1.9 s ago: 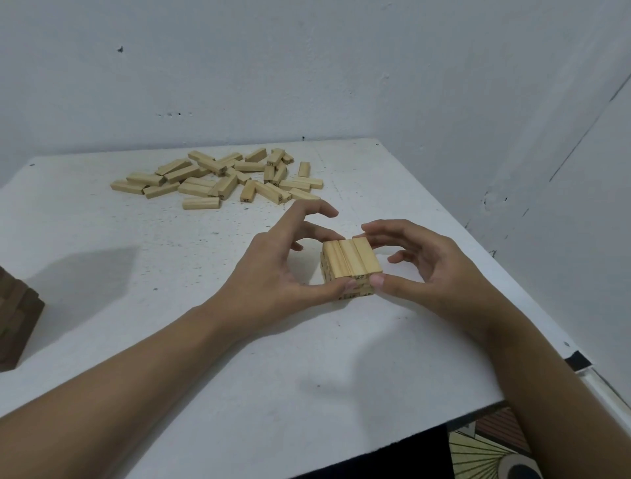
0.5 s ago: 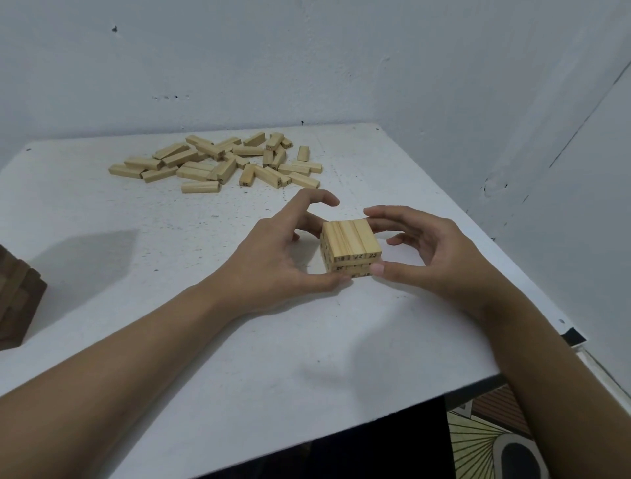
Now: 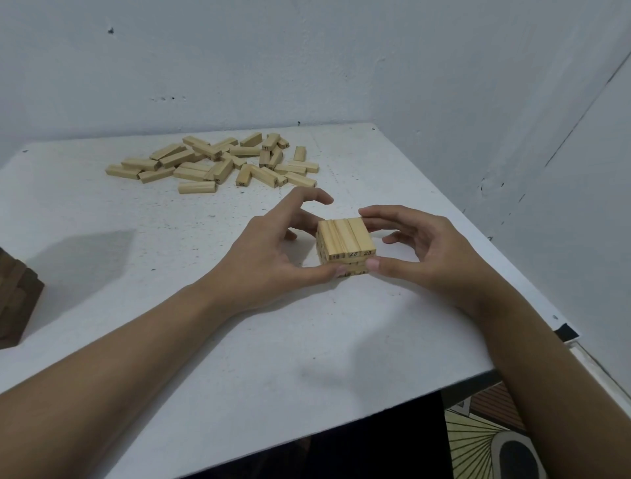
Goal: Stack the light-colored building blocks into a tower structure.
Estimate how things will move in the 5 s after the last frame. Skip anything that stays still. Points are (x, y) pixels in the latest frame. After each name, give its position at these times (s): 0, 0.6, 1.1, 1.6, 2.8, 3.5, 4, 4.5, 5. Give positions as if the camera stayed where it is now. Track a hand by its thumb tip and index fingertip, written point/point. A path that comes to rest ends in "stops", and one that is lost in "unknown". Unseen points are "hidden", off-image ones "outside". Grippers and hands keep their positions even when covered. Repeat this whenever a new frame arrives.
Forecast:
short stack of light wooden blocks: (345, 246) (346, 246) (346, 245) (372, 224) (386, 227) (393, 212) stops
left hand: (345, 268)/(331, 205) (339, 282)/(328, 205) (341, 276)/(327, 205) (368, 253)/(351, 190) (212, 205)/(213, 185) (392, 201)/(366, 175) (404, 223)/(374, 178) (391, 220)/(376, 182) (402, 227)/(374, 166)
right hand: (371, 261)/(364, 214) (367, 277)/(362, 211) (362, 273)/(360, 211) (384, 249)/(382, 198) (322, 182)/(324, 169) (416, 174)/(399, 178) (416, 193)/(404, 185) (420, 195)/(406, 180) (414, 233)/(411, 174)

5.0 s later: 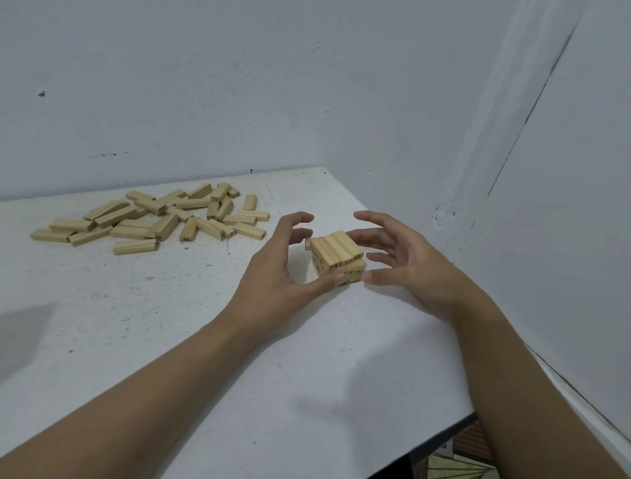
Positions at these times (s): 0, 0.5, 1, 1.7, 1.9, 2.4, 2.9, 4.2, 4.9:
left hand: (347, 277)/(316, 216) (342, 271)/(314, 219) (342, 272)/(304, 221) (338, 282)/(313, 241) (338, 283)/(312, 241) (335, 284)/(315, 245) (344, 285)/(320, 239) (345, 271)/(326, 238) (349, 273)/(317, 230)
right hand: (361, 280)/(354, 220) (357, 273)/(356, 222) (356, 267)/(356, 226) (357, 269)/(348, 236) (360, 267)/(351, 235) (367, 266)/(350, 245) (361, 279)/(357, 238) (353, 267)/(342, 232) (349, 268)/(345, 229)

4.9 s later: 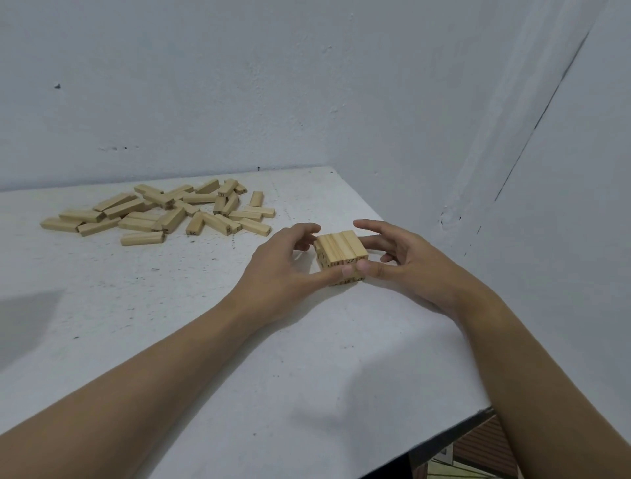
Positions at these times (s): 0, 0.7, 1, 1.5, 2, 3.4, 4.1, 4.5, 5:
left hand: (354, 270)/(323, 227) (343, 282)/(324, 240) (340, 281)/(326, 244) (337, 285)/(324, 240) (359, 273)/(313, 210) (317, 296)/(319, 227) (323, 269)/(318, 227) (333, 271)/(337, 229) (336, 277)/(331, 232)
right hand: (353, 265)/(351, 227) (355, 272)/(341, 239) (356, 271)/(337, 242) (358, 274)/(341, 241) (365, 265)/(361, 225) (350, 264)/(349, 218) (368, 223)/(357, 218) (369, 225)/(340, 245) (366, 227)/(333, 243)

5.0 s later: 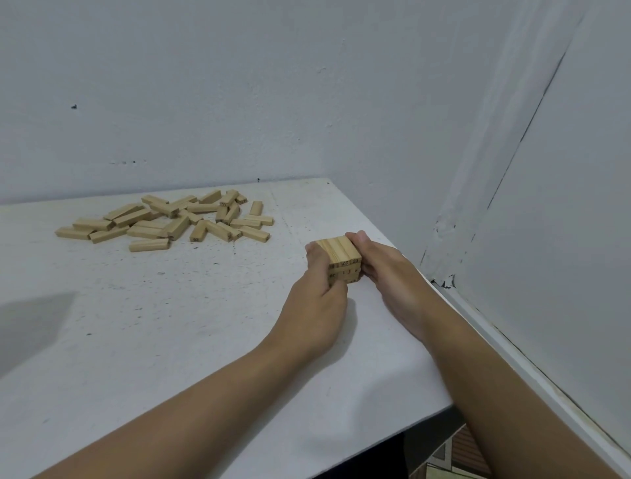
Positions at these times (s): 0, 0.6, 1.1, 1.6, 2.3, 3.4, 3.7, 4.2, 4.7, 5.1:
light wooden block: (150, 245) (150, 245) hidden hidden (148, 264) (165, 280) (167, 279) (189, 279) (196, 283) (195, 283)
light wooden block: (198, 231) (198, 231) (198, 231) (198, 231) (194, 251) (194, 277) (193, 276) (193, 273) (204, 272) (203, 272)
light wooden block: (218, 231) (218, 231) (218, 231) (206, 230) (197, 248) (201, 275) (199, 275) (178, 269) (198, 264) (196, 264)
left hand: (329, 278)/(324, 237) (320, 277)/(328, 235) (181, 243)/(188, 229) (145, 262)/(162, 246) (122, 261)/(160, 261) (183, 295)/(177, 252) (174, 269)/(163, 254) (193, 285)/(176, 248) (179, 279)/(197, 259) (177, 285)/(192, 271)
right hand: (356, 232)/(326, 247) (357, 231)/(332, 245) (277, 222)/(276, 222) (212, 250)/(219, 257) (194, 257)/(184, 262) (208, 285)/(193, 264) (224, 270)/(203, 252) (194, 281)/(205, 248) (207, 284)/(206, 254) (201, 279)/(202, 246)

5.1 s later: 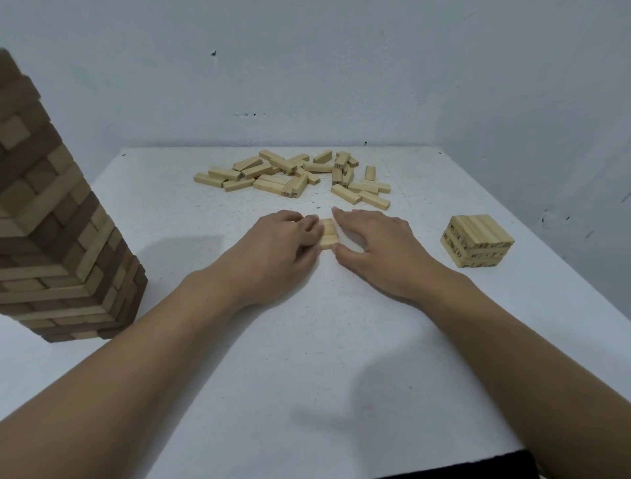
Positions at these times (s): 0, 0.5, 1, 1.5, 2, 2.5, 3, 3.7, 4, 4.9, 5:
light wooden block: (326, 243) (324, 246) (328, 248) (364, 213) (491, 215) (494, 230) stops
light wooden block: (327, 233) (322, 236) (326, 238) (360, 201) (482, 206) (486, 220) stops
light wooden block: (326, 224) (321, 227) (324, 229) (359, 189) (482, 197) (484, 210) stops
left hand: (317, 242)/(320, 231) (322, 250)/(316, 212) (325, 254)/(316, 228) (358, 217)/(342, 194) (495, 220)/(468, 202) (499, 233)/(474, 211) (506, 241)/(475, 215) (502, 258)/(460, 210) (498, 254)/(458, 207) (503, 262)/(467, 209) (502, 262)/(466, 210)
right hand: (333, 240)/(330, 206) (336, 246)/(325, 219) (340, 251)/(331, 231) (382, 220)/(371, 206) (502, 223)/(505, 208) (504, 236)/(508, 219) (504, 241)/(508, 215) (537, 235)/(493, 213) (534, 231)/(491, 208) (516, 235)/(482, 219) (516, 237)/(477, 218)

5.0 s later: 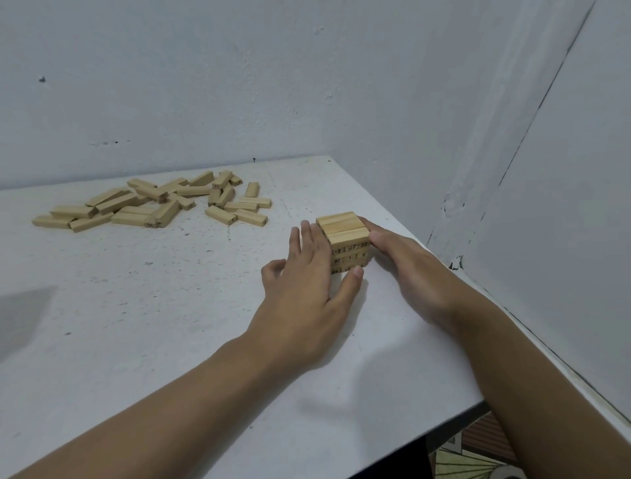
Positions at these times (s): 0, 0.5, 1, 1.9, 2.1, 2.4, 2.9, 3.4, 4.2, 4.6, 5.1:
left hand: (355, 264)/(324, 216) (353, 266)/(323, 217) (321, 275)/(312, 226) (322, 277)/(326, 247) (321, 273)/(326, 246) (327, 284)/(323, 246) (332, 290)/(320, 244) (314, 274)/(309, 289) (216, 226)/(232, 210) (233, 230)/(240, 214) (228, 231)/(233, 225)
right hand: (371, 236)/(336, 223) (372, 234)/(343, 217) (381, 228)/(343, 221) (384, 233)/(345, 243) (386, 233)/(351, 250) (380, 235)/(346, 254) (378, 235)/(373, 266) (386, 226)/(360, 239) (263, 193)/(266, 196) (261, 210)/(248, 212) (260, 212)/(259, 219)

